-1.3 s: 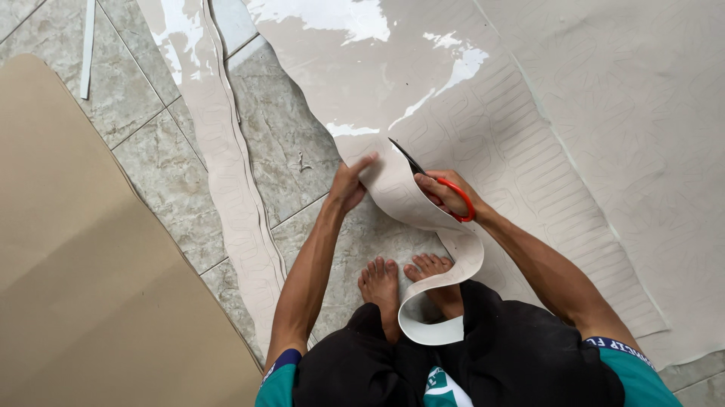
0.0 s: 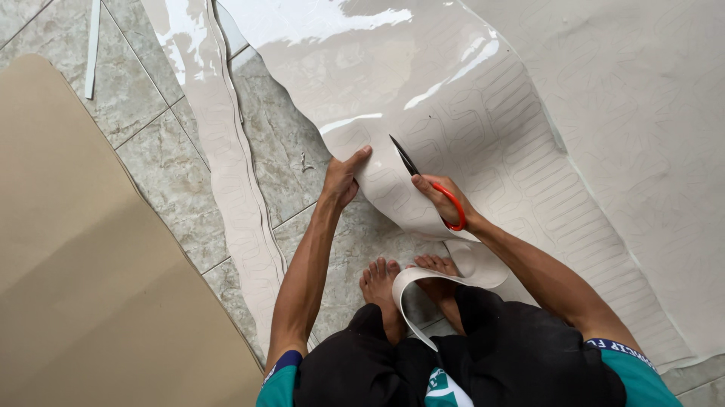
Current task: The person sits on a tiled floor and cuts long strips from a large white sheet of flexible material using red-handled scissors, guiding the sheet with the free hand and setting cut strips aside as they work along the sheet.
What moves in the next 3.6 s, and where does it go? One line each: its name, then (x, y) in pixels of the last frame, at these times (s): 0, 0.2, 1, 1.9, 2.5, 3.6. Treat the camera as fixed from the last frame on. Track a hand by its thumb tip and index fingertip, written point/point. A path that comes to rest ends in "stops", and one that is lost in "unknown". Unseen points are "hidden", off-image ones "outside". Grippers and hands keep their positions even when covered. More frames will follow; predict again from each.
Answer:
red-handled scissors: (426, 185) (426, 172) (420, 167) (416, 165) (421, 170) (419, 171)
large glossy white sheet: (459, 124) (458, 120) (459, 114) (461, 107) (459, 102) (456, 97)
left hand: (367, 149)/(366, 139) (373, 157)/(370, 146) (369, 149)/(368, 138) (355, 143)/(350, 129) (348, 141)/(347, 131) (339, 136)/(333, 120)
right hand: (417, 176)/(429, 198) (421, 162)/(422, 189) (414, 156)/(423, 182) (409, 161)/(419, 181) (408, 165)/(418, 185) (405, 168)/(420, 184)

